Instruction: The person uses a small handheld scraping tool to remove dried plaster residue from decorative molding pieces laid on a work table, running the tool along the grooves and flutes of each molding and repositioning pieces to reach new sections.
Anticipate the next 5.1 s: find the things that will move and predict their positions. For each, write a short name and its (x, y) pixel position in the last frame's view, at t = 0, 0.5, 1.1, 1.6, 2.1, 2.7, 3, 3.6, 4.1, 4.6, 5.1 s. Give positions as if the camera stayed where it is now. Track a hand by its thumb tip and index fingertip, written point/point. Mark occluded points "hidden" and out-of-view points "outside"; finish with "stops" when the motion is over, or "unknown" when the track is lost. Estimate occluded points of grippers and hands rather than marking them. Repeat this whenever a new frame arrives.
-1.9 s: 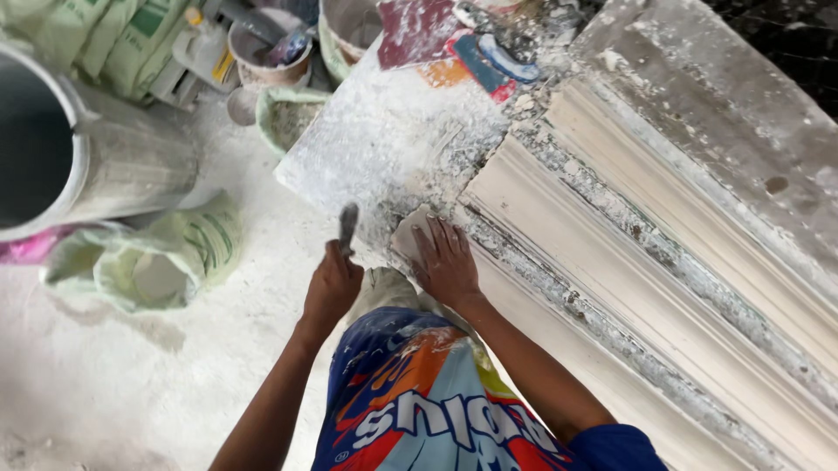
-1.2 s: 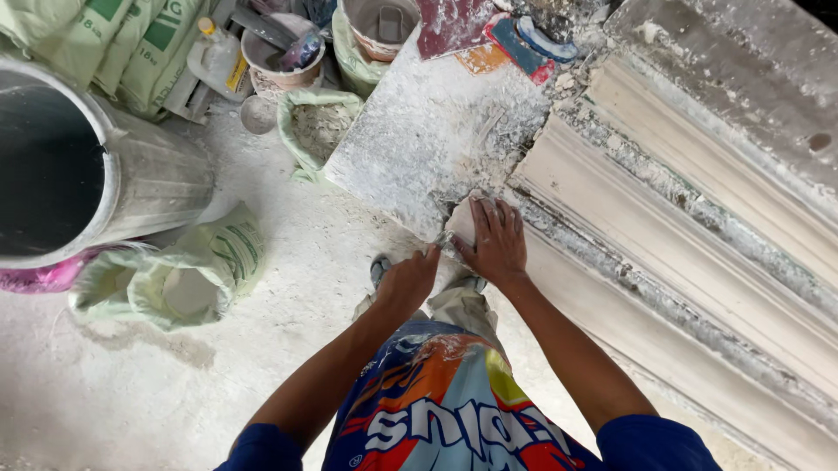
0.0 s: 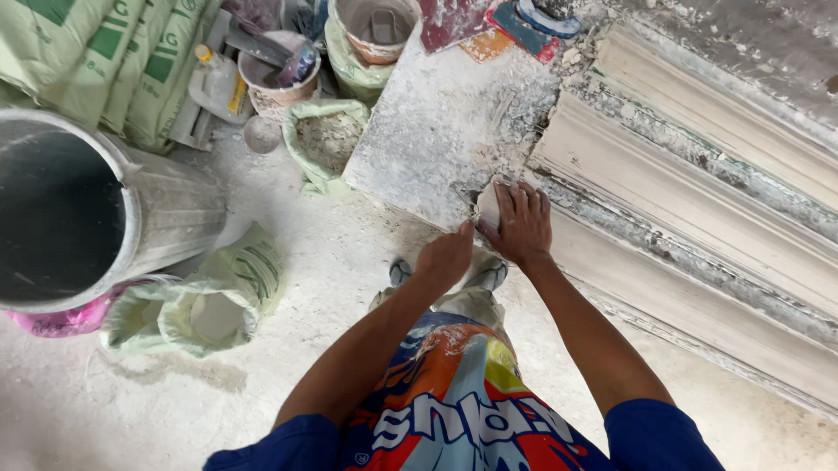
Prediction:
small metal scraper with purple handle: (470, 222) (440, 228) (441, 237) (461, 229) (467, 224) (464, 218) (462, 218) (461, 224) (475, 208) (479, 165) (537, 237)
left hand: (460, 242)/(458, 233) (446, 239)/(440, 234) (441, 257)/(437, 239) (448, 256)/(453, 230) (459, 247)/(458, 235) (451, 241)/(456, 218) (445, 240)/(451, 220) (453, 243)/(458, 222) (463, 215)/(461, 207) (492, 178)/(475, 159) (511, 251)/(506, 217)
right hand: (475, 222)/(495, 179) (470, 214)/(483, 187) (484, 191)/(478, 203) (499, 188)/(497, 202) (498, 204)/(495, 192) (490, 201)/(498, 202) (500, 205)/(503, 211) (499, 218)/(508, 228) (503, 214)/(504, 216) (518, 202)/(522, 191) (545, 255)/(540, 228)

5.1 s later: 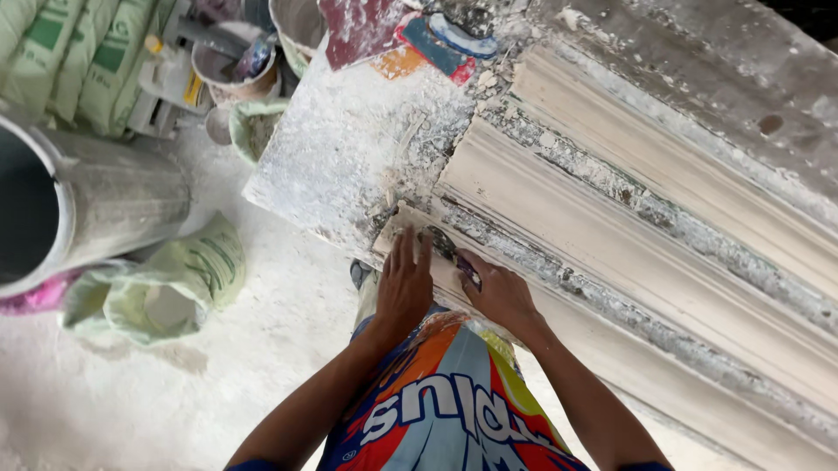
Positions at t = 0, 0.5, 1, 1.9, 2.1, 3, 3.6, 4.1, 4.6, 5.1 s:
small metal scraper with purple handle: (454, 258) (433, 238) (423, 231) (444, 219) (460, 229) (388, 216) (438, 183) (445, 187) (454, 172) (455, 179)
left hand: (425, 270)/(421, 235) (410, 240)/(410, 221) (395, 242)/(396, 218) (414, 220)/(415, 208) (432, 229)/(428, 211) (389, 234)/(382, 222) (424, 204)/(424, 187) (432, 213)/(432, 203) (440, 196)/(440, 188) (443, 209)/(443, 201)
right hand: (459, 277)/(460, 248) (443, 253)/(437, 227) (433, 250)/(429, 221) (453, 238)/(447, 211) (466, 243)/(466, 216) (450, 151)/(468, 147) (464, 135)/(454, 151) (469, 150)/(454, 151) (482, 149)/(464, 149) (479, 153)/(461, 154)

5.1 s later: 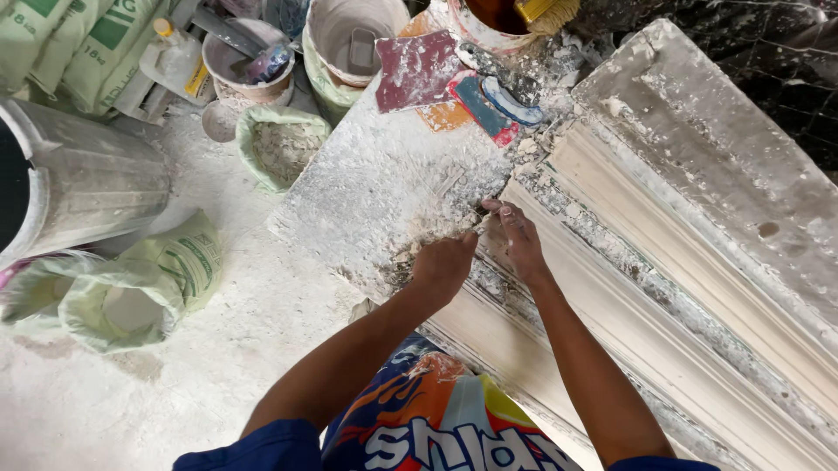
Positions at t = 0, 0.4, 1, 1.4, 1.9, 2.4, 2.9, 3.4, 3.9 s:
small metal scraper with purple handle: (477, 229) (479, 218) (483, 219) (476, 222) (482, 219) (476, 224) (482, 219) (475, 213) (470, 200)
left hand: (460, 257)/(462, 248) (464, 238)/(464, 231) (471, 241)/(470, 232) (459, 243)/(459, 231) (469, 248)/(470, 237) (458, 245)/(460, 230) (467, 248)/(467, 236) (461, 240)/(461, 224) (454, 224)/(455, 218)
right hand: (506, 210)/(486, 207) (512, 202)/(491, 198) (507, 202)/(486, 200) (511, 198)/(487, 193) (509, 207)/(491, 202) (515, 203)/(494, 200) (512, 205)/(491, 202) (499, 194)/(490, 187) (488, 177)/(472, 170)

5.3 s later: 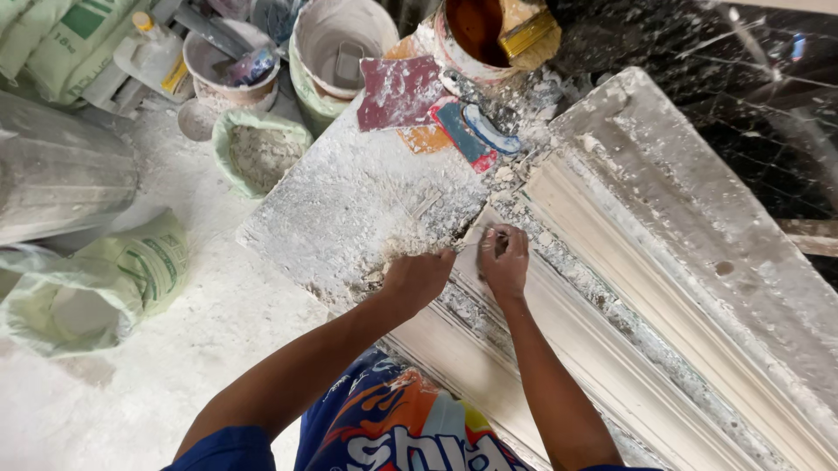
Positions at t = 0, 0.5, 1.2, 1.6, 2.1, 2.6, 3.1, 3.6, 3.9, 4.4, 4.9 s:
small metal scraper with purple handle: (457, 249) (461, 236) (461, 230) (459, 242) (461, 235) (464, 230) (465, 236) (459, 235) (457, 238) (456, 235) (436, 249)
left hand: (437, 271)/(438, 255) (447, 253)/(445, 249) (449, 245)/(450, 238) (446, 262)/(447, 257) (439, 249)/(441, 239) (454, 247)/(450, 249) (444, 259)/(451, 241) (440, 247)/(442, 234) (440, 254)/(443, 243) (441, 250)/(443, 240) (420, 266)/(424, 249)
right hand: (491, 234)/(496, 229) (491, 235)/(490, 221) (483, 233)/(491, 233) (478, 234)/(483, 233) (482, 228)/(485, 228) (482, 231)/(483, 226) (481, 229)/(481, 227) (481, 229)/(481, 227) (477, 234)/(478, 231) (478, 236)/(479, 233) (472, 251)/(476, 259)

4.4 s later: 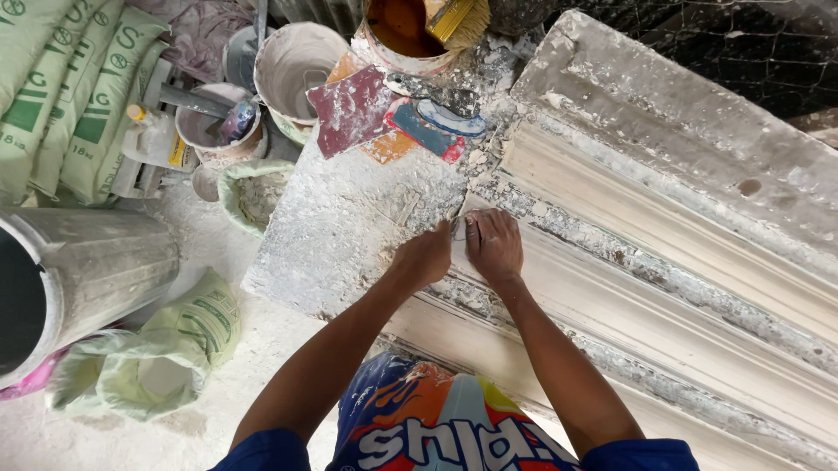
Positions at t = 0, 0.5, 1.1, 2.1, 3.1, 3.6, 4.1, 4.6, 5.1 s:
small metal scraper with purple handle: (452, 225) (436, 245) (459, 225) (425, 245) (450, 237) (557, 268) (552, 251) (495, 221) (496, 225)
left hand: (441, 244)/(441, 233) (425, 265)/(424, 247) (451, 238)/(442, 233) (424, 268)/(416, 247) (450, 246)/(460, 241) (482, 237)/(471, 206) (518, 252)/(518, 231) (458, 221)/(456, 208) (460, 227)/(460, 211)
right hand: (470, 221)/(472, 217) (468, 238)/(474, 245) (468, 240)/(468, 231) (478, 215)/(477, 199) (515, 279)/(512, 273) (562, 291)/(560, 254) (557, 267)/(550, 243) (503, 236)/(493, 214) (501, 238)/(491, 217)

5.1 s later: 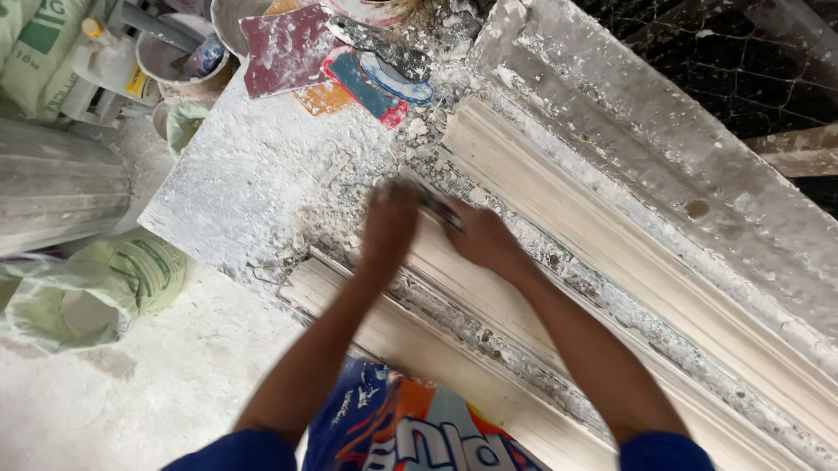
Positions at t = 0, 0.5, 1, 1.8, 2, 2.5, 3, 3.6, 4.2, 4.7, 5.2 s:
small metal scraper with purple handle: (441, 209) (568, 261) (461, 256) (445, 216) (409, 190) (428, 180) (444, 175) (454, 170) (455, 166) (455, 142) (465, 158)
left hand: (406, 206)/(409, 190) (445, 242)/(437, 209) (469, 270)/(467, 253) (433, 240)/(436, 211) (411, 218)/(397, 190) (432, 212)/(425, 182) (435, 209)/(434, 181) (438, 191)/(440, 172) (441, 190)/(443, 171) (446, 168)/(449, 150) (453, 182)/(453, 164)
right hand: (443, 224)/(438, 201) (557, 275)/(562, 249) (440, 319)/(461, 278) (546, 340)/(570, 324) (512, 273)/(520, 253) (468, 131)/(471, 125) (458, 145)/(462, 148) (477, 126)/(483, 113) (463, 142)/(466, 118) (483, 117)/(463, 95) (475, 120)/(472, 112)

